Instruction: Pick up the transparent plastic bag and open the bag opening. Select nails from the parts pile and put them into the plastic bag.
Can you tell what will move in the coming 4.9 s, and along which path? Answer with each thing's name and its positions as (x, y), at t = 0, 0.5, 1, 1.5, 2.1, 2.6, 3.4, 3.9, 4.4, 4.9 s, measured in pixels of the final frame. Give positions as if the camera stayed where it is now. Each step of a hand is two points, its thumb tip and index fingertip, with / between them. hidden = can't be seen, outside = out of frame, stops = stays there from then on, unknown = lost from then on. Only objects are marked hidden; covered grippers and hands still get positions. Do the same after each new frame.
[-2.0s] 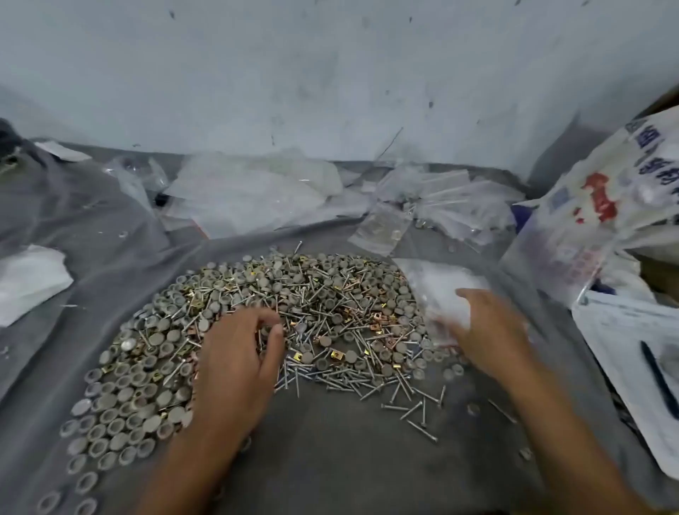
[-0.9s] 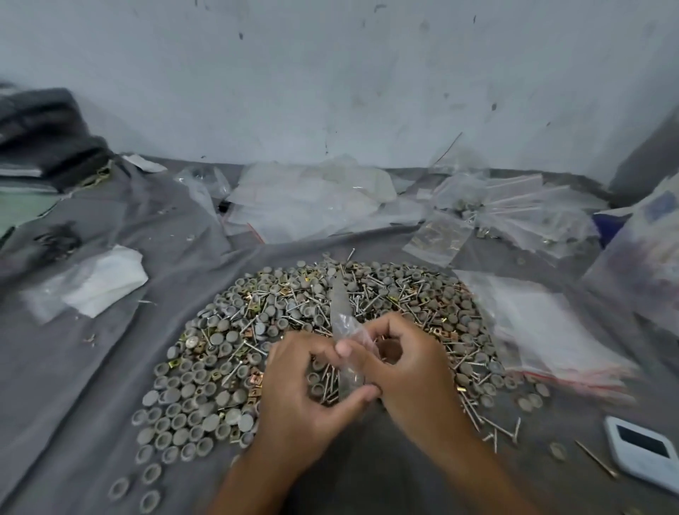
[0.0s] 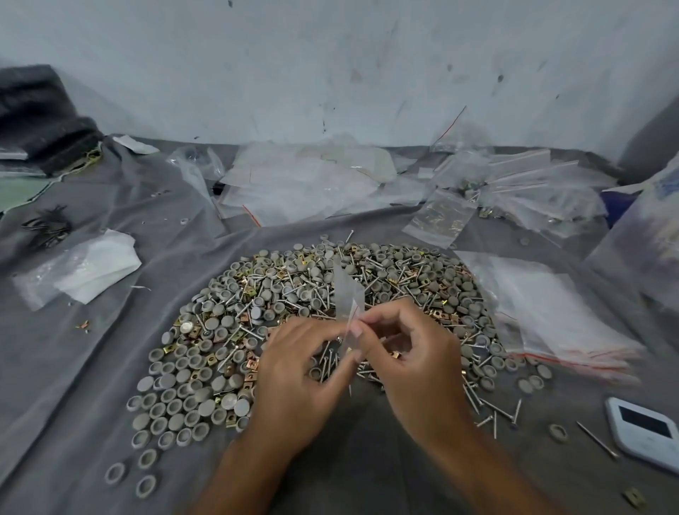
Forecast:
small clear zip bag: (348, 303) (323, 300) (310, 290) (319, 293) (328, 306) (318, 312) (324, 312) (327, 312) (320, 312) (325, 316)
left hand: (357, 343)/(354, 325) (308, 325)/(323, 332) (316, 322)/(317, 315) (320, 337)/(334, 315) (358, 338)/(343, 318) (348, 337)/(333, 310) (351, 345)/(339, 314) (359, 350)/(345, 320) (354, 343)/(338, 312) (356, 346)/(340, 314)
right hand: (354, 323)/(361, 323) (357, 329)/(364, 326) (366, 316)/(368, 313) (376, 295)/(378, 285) (352, 349)/(340, 334) (382, 310)/(378, 294) (374, 329)/(367, 324) (339, 344)/(339, 339) (406, 366)/(400, 353) (412, 359)/(408, 354)

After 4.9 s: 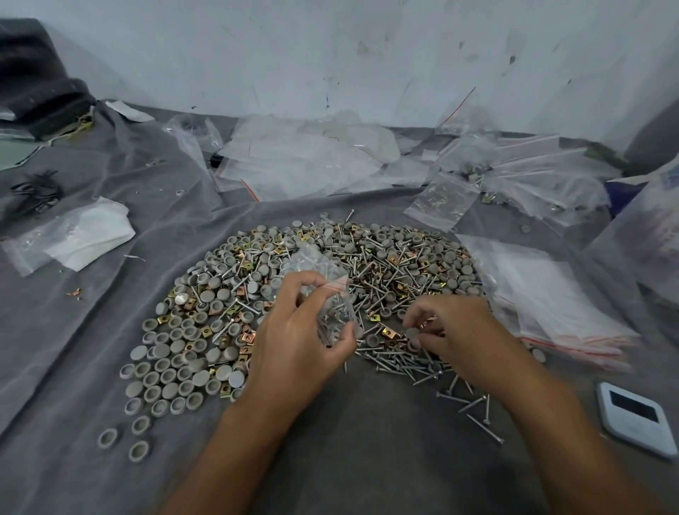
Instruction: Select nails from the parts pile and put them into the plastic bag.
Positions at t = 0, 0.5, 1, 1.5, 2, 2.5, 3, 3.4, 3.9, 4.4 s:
small clear zip bag: (324, 292) (325, 293) (320, 288) (323, 290) (325, 293) (318, 292) (325, 279) (275, 250) (330, 301) (347, 319)
left hand: (353, 323)/(338, 291) (354, 324)/(341, 289) (357, 331)/(349, 295) (352, 324)/(338, 291) (355, 329)/(341, 293) (353, 322)/(337, 281) (353, 293)/(352, 263) (301, 262)/(290, 207) (341, 327)/(340, 274) (357, 342)/(354, 293)
right hand: (408, 338)/(405, 334) (406, 335)/(406, 331) (337, 319)/(334, 308) (382, 368)/(384, 339) (398, 332)/(392, 333) (348, 324)/(349, 319) (323, 283)/(328, 266) (408, 314)/(412, 302) (404, 341)/(393, 328) (399, 346)/(396, 342)

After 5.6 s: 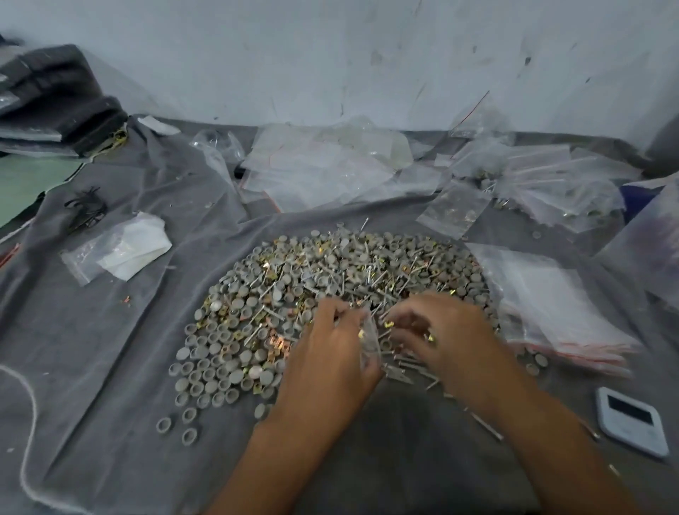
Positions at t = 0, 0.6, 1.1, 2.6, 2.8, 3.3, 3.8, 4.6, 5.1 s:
left hand: (379, 346)/(369, 307) (383, 360)/(374, 314) (384, 355)/(371, 313) (375, 352)/(362, 306) (375, 351)/(361, 306) (382, 348)/(367, 305) (381, 351)/(366, 308) (377, 355)/(362, 308) (375, 351)/(361, 308)
right hand: (387, 337)/(385, 323) (400, 369)/(407, 363) (393, 337)/(390, 341) (402, 334)/(399, 326) (404, 319)/(404, 322) (394, 318)/(383, 307) (368, 343)/(369, 328) (407, 358)/(393, 351) (406, 369)/(396, 352)

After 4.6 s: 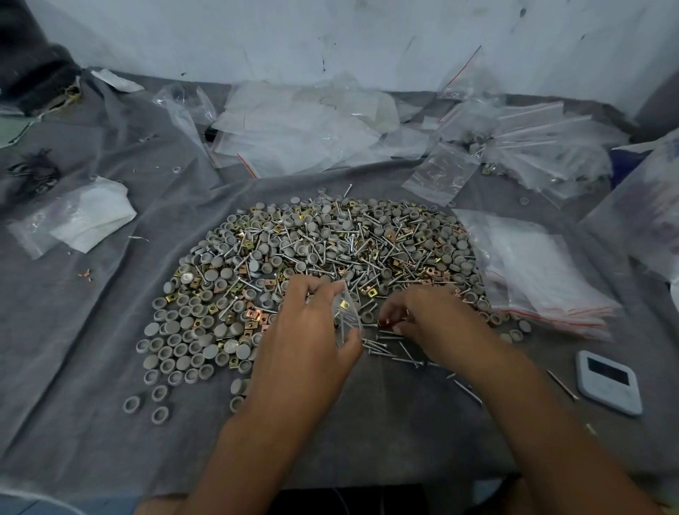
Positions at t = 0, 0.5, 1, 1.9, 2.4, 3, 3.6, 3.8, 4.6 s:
right hand: (392, 326)/(377, 319) (390, 336)/(380, 320) (375, 324)/(380, 319) (371, 294)/(367, 286) (370, 285)/(378, 282) (372, 290)/(374, 282) (379, 275)/(376, 276) (367, 284)/(370, 280) (370, 273)/(370, 273)

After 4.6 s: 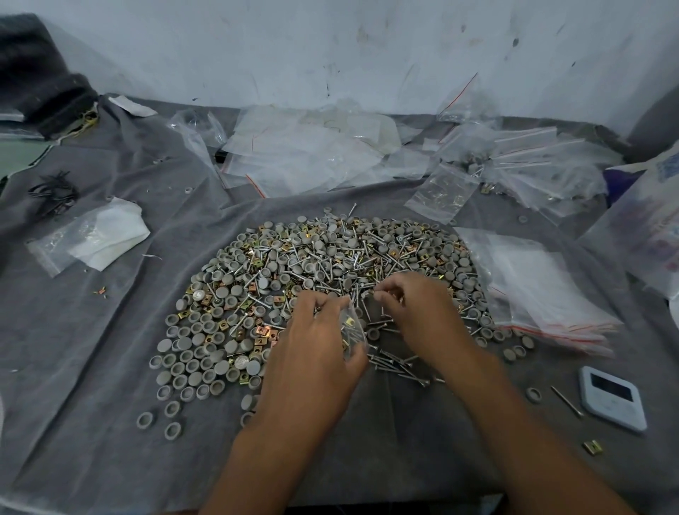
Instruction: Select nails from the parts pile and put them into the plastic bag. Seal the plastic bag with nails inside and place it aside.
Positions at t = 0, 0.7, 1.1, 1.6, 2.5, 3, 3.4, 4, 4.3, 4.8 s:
small clear zip bag: (351, 327) (351, 330) (347, 334) (342, 330) (382, 309) (396, 301) (398, 299) (427, 277) (423, 283) (418, 286)
left hand: (365, 333)/(350, 290) (368, 336)/(359, 304) (347, 331)/(368, 309) (355, 303)/(339, 274) (398, 271)/(397, 274) (395, 278)/(394, 276) (405, 274)/(401, 264) (419, 267)/(401, 230) (409, 266)/(386, 234) (404, 247)/(373, 218)
right hand: (376, 290)/(376, 289) (348, 338)/(350, 317) (364, 297)/(357, 289) (376, 296)/(367, 275) (398, 271)/(390, 274) (415, 263)/(408, 267) (400, 271)/(395, 273) (435, 255)/(428, 258) (438, 253)/(433, 249) (437, 254)/(428, 252)

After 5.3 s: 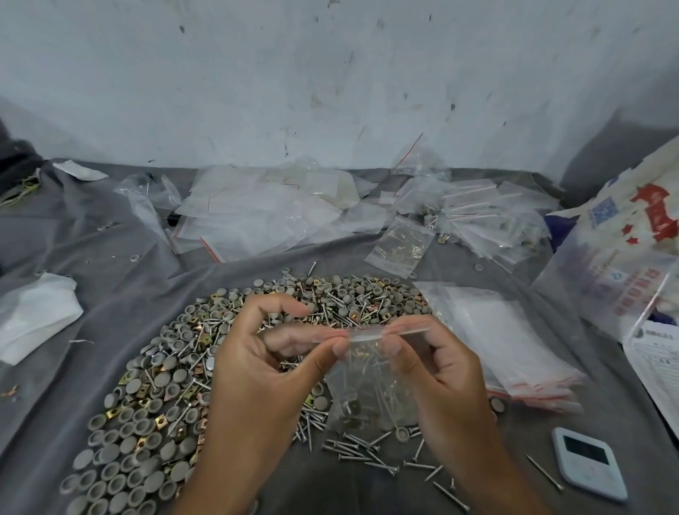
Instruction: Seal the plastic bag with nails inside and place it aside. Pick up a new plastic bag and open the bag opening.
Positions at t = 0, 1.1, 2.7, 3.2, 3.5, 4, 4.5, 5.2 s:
small clear zip bag: (368, 382) (379, 377) (484, 189) (473, 202) (468, 208) stops
small clear zip bag: (499, 345) (499, 345) (499, 345) (499, 345) (499, 345) (499, 345) (504, 342) (424, 362)
left hand: (348, 346)/(310, 309) (389, 355)/(335, 312) unknown
right hand: (385, 340)/(377, 335) (384, 347)/(376, 349) (471, 135)/(470, 139) unknown

